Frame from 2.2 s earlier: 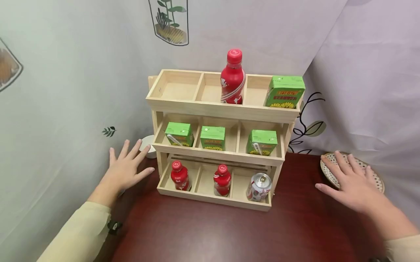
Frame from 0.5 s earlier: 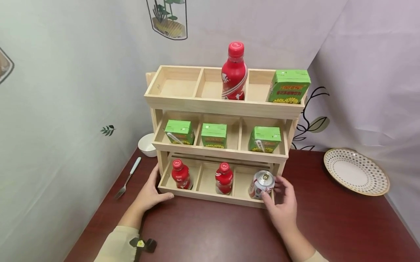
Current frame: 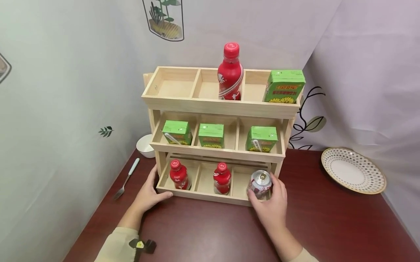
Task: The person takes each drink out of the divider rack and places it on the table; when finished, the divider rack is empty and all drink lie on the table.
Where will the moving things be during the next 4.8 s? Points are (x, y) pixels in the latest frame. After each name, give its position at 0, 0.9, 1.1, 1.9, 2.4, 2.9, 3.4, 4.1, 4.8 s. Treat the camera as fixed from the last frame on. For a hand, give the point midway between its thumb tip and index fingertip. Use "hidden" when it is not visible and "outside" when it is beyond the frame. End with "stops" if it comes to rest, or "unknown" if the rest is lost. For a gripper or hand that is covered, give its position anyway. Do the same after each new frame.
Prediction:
silver soda can: (261, 184) (258, 186) (261, 186) (275, 183) (302, 181) (298, 183) (296, 182) (294, 176) (289, 163)
right hand: (258, 184) (256, 187) (260, 186) (278, 185) (306, 179) (302, 180) (297, 181) (293, 178) (286, 165)

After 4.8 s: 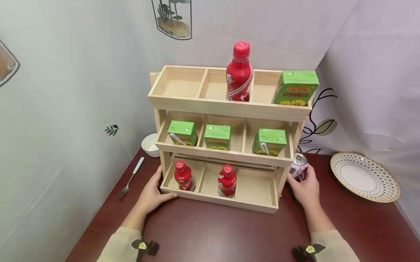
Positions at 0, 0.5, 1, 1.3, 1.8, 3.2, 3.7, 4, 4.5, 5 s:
silver soda can: (297, 167) (296, 159) (297, 158) (297, 156) stops
right hand: (293, 169) (290, 161) (289, 160) (289, 159) (291, 157) (322, 154) (294, 167) (274, 174) (238, 181) (226, 182)

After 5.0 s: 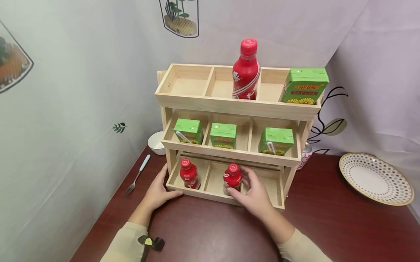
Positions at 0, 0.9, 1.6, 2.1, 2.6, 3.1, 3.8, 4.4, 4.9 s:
red drink bottle: (232, 180) (233, 180) (240, 179) (242, 180) (252, 180) (292, 172) (338, 163) (337, 158) (338, 162)
right hand: (231, 180) (228, 181) (236, 180) (238, 182) (249, 184) (290, 175) (338, 164) (337, 156) (340, 159)

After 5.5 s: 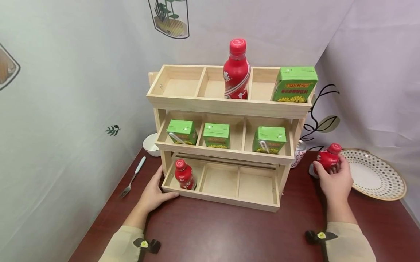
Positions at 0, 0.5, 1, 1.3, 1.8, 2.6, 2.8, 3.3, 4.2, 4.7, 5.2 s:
right hand: (329, 158) (321, 162) (322, 163) (322, 162) (322, 167) (315, 174) (287, 186) (244, 196) (202, 186) (187, 178) (179, 177)

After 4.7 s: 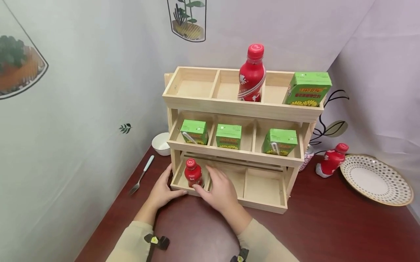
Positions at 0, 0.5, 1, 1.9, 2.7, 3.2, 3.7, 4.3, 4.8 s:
red drink bottle: (194, 174) (194, 174) (194, 174) (207, 172) (221, 188) (241, 205) (258, 214) (282, 219) (303, 218)
right hand: (197, 177) (190, 176) (190, 177) (203, 175) (218, 189) (237, 205) (254, 217) (278, 221) (301, 221)

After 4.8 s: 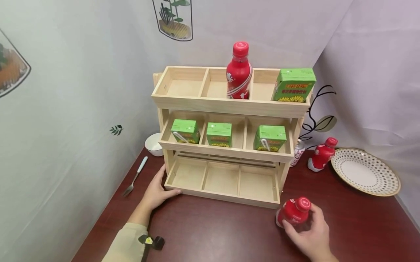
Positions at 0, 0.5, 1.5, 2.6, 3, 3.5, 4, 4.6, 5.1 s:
red drink bottle: (293, 213) (301, 201) (299, 167) (285, 171) stops
right hand: (292, 215) (303, 204) (294, 171) (305, 167) (307, 161) (292, 139) (267, 135) (270, 138) (271, 139)

